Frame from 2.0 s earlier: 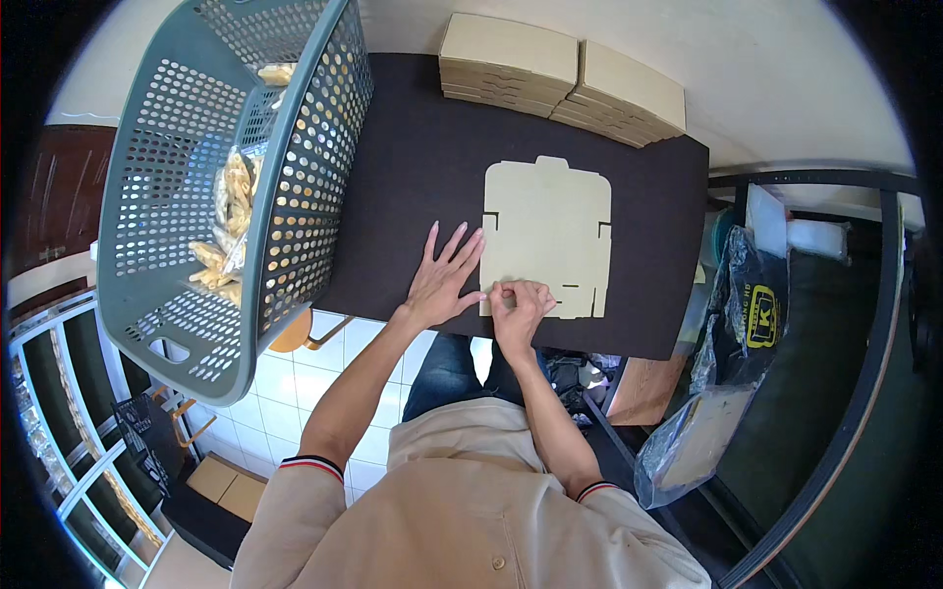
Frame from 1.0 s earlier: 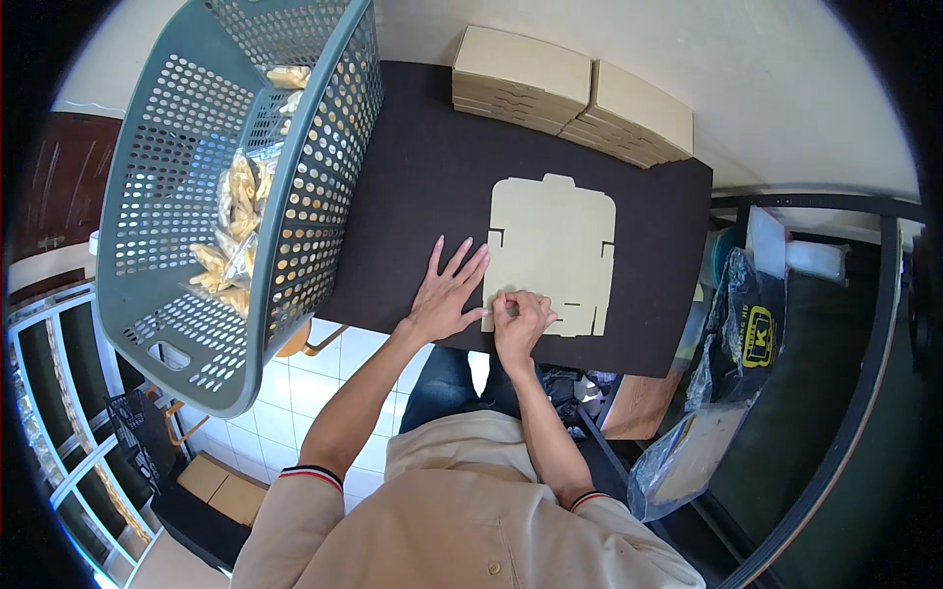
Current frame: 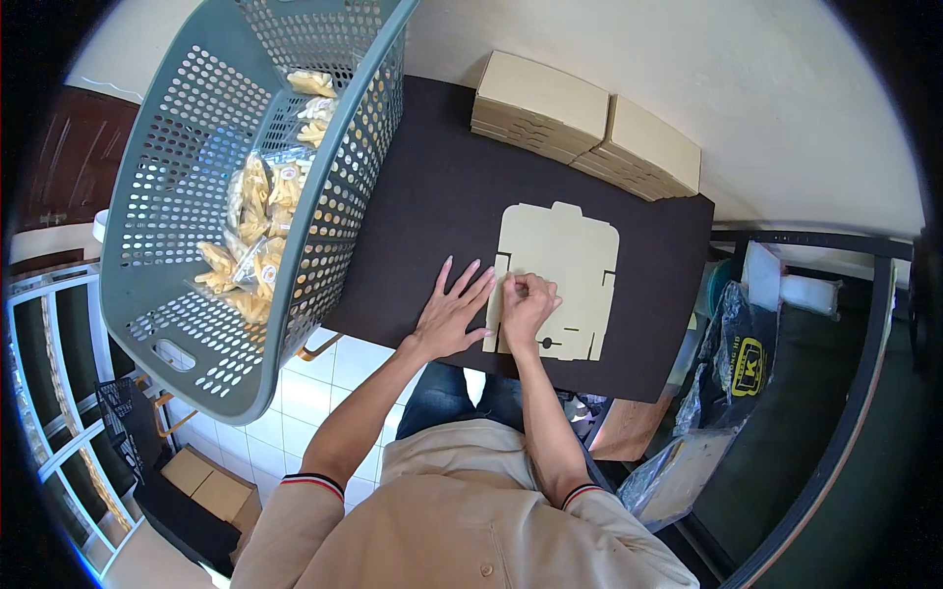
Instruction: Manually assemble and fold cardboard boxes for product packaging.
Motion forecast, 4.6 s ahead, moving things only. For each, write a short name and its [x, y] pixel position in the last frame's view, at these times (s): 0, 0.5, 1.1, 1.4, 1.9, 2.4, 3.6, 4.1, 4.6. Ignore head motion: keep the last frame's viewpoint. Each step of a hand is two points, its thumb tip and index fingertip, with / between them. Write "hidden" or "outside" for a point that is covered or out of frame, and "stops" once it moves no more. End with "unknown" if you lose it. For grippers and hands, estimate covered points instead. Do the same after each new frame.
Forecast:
flat die-cut cardboard box blank: [554, 281] [554, 281] [556, 283] [548, 267] [517, 313] stops
right hand: [509, 279]/[514, 282] [505, 300]/[509, 302] [553, 342]/[562, 339] [564, 318]/[580, 322] [564, 317]/[569, 304] [576, 349]/[580, 355] [574, 354]/[579, 358] [573, 354]/[576, 358] [573, 335]/[576, 340]

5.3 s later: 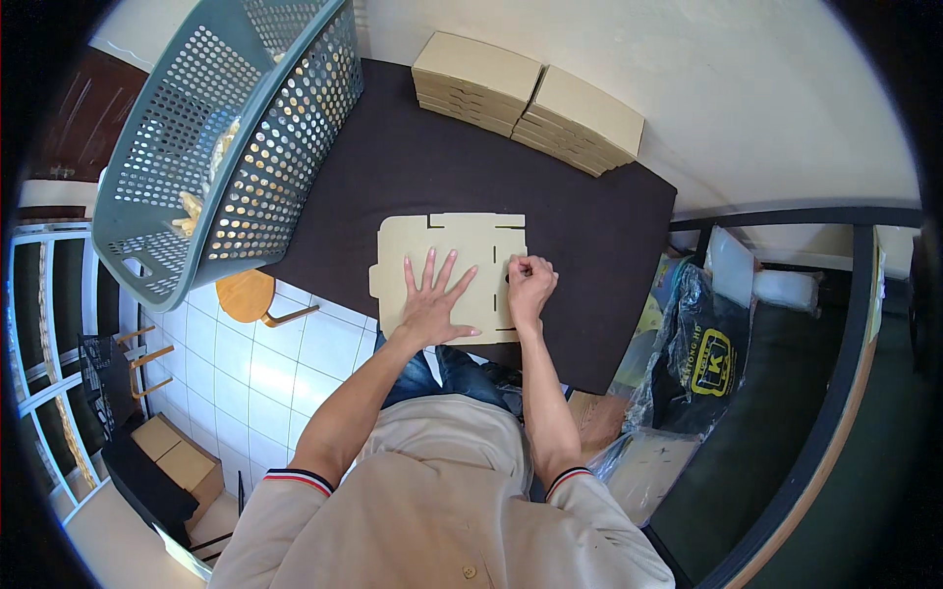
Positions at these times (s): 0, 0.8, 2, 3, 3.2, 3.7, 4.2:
right hand: [514, 260]/[517, 265] [512, 239]/[514, 244] [499, 329]/[505, 333] [498, 295]/[504, 297] [499, 289]/[505, 293] [501, 255]/[506, 259] [499, 249]/[503, 252]

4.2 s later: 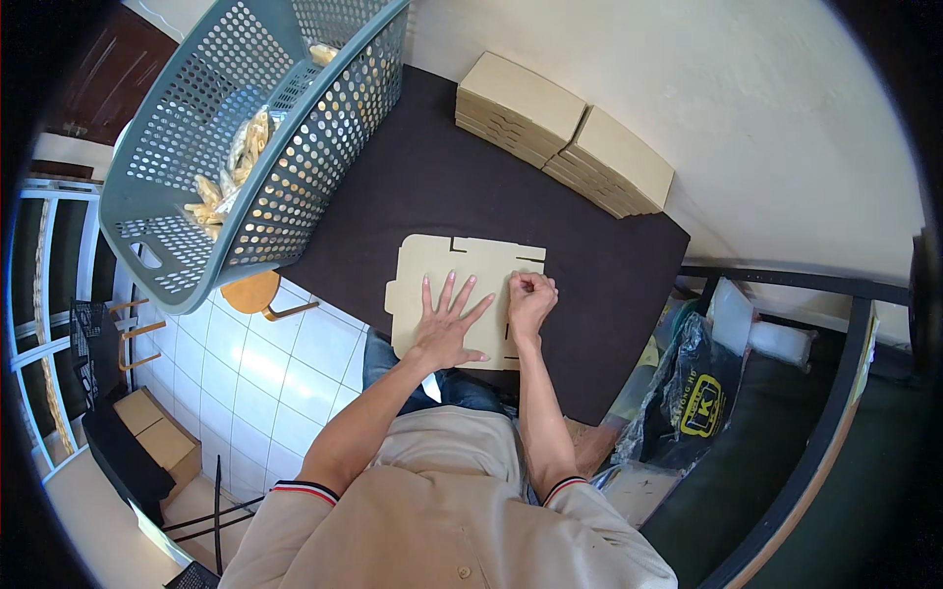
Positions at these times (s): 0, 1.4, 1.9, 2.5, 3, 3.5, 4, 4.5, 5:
flat die-cut cardboard box blank: [466, 300] [515, 302] [486, 305] stops
right hand: [514, 277]/[518, 280] [516, 351]/[520, 339] [541, 312]/[548, 305] [550, 342]/[549, 335] [539, 356]/[546, 350] [531, 348]/[544, 348] [530, 348]/[532, 357] [531, 351]/[532, 360] [522, 366]/[523, 371]

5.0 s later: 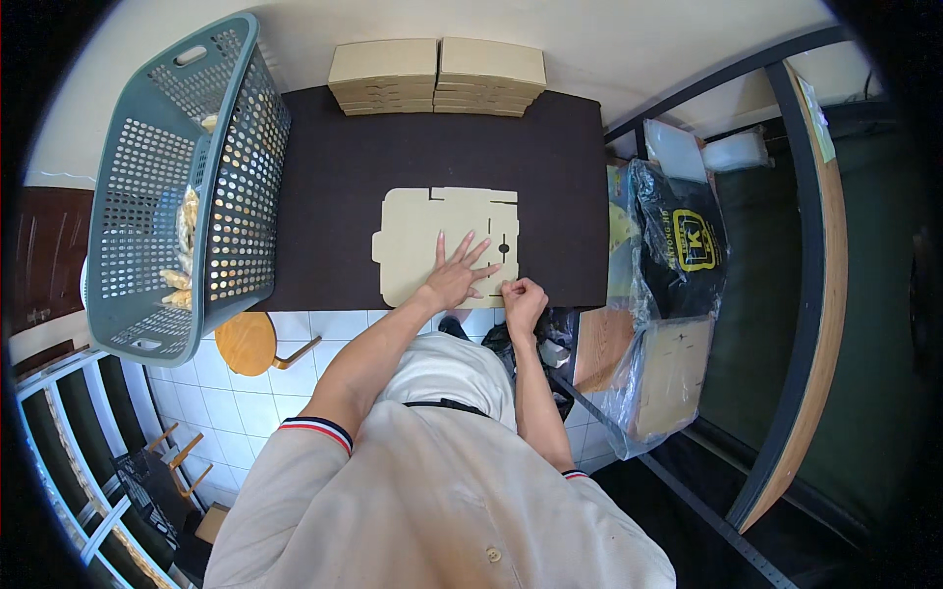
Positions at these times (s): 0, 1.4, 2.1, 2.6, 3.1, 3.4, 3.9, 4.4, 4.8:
left hand: [475, 298]/[499, 269] [475, 299]/[500, 265] [477, 291]/[496, 211] [477, 294]/[495, 209] unknown
right hand: [509, 284]/[512, 289] [510, 261]/[516, 254] [510, 217]/[516, 211] [507, 216]/[514, 221] [507, 214]/[512, 218] [508, 209]/[514, 214] [509, 220]/[526, 211] [505, 218]/[512, 214] [504, 214]/[510, 210]

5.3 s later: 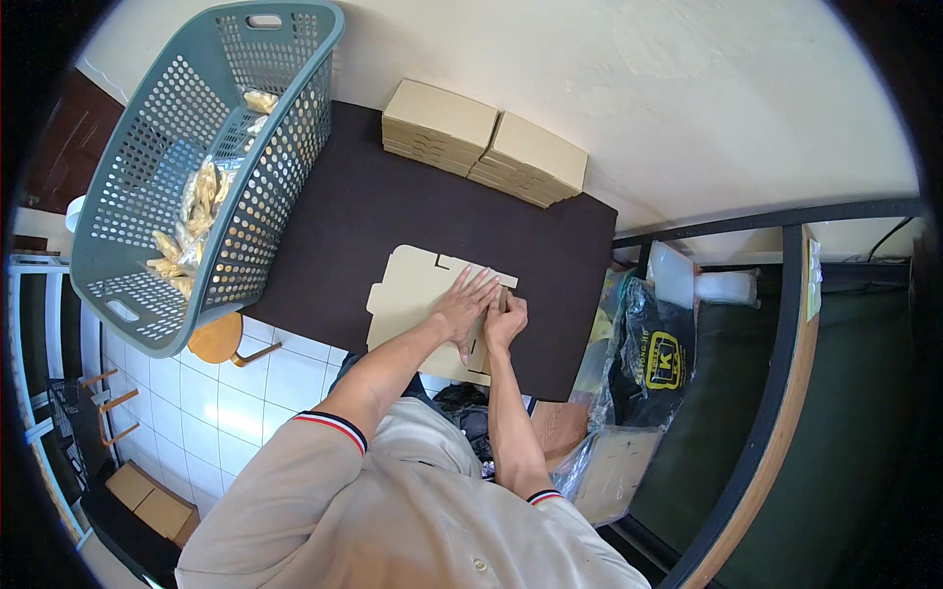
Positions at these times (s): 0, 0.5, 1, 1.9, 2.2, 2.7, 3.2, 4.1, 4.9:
left hand: [459, 358]/[496, 286] [460, 357]/[501, 288] [466, 355]/[482, 279] [435, 357]/[464, 325] [440, 357]/[468, 324] [439, 357]/[470, 303] [438, 355]/[468, 302] [438, 361]/[468, 303] [439, 350]/[468, 301]
right hand: [495, 297]/[504, 287] [489, 306]/[509, 290] [499, 343]/[525, 324] [471, 347]/[483, 345] [471, 346]/[484, 343] [481, 333]/[489, 328] [455, 335]/[481, 322] [473, 331]/[482, 328] [462, 340]/[475, 336]

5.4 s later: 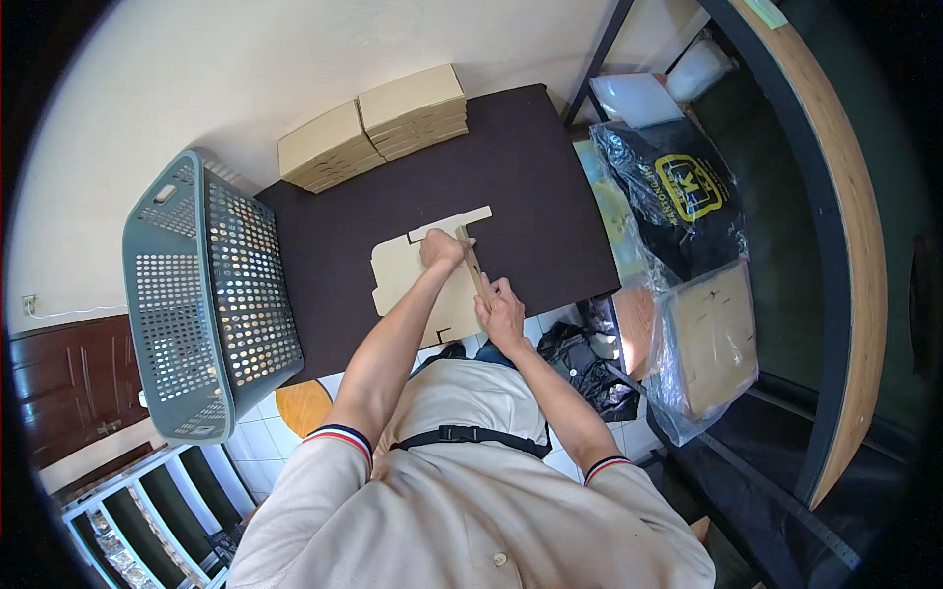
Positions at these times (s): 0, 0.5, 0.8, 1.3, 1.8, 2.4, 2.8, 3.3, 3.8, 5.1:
flat die-cut cardboard box blank: [433, 281] [437, 281] [439, 280] [436, 285] [439, 284] [400, 275] stops
left hand: [472, 242]/[454, 249] [473, 246]/[463, 253] [475, 245]/[460, 247] [445, 356]/[443, 327] [418, 313]/[383, 307] [386, 301]/[380, 300] [390, 303]/[385, 309] [388, 306]/[384, 310] [397, 312]/[372, 281] unknown
right hand: [479, 302]/[485, 275] [486, 307]/[484, 275] [484, 301]/[485, 272] [499, 326]/[501, 304] [513, 307]/[513, 297] [443, 308]/[450, 274] [436, 309]/[443, 274] [437, 316]/[445, 312] [435, 318]/[445, 325] [426, 296]/[434, 301]

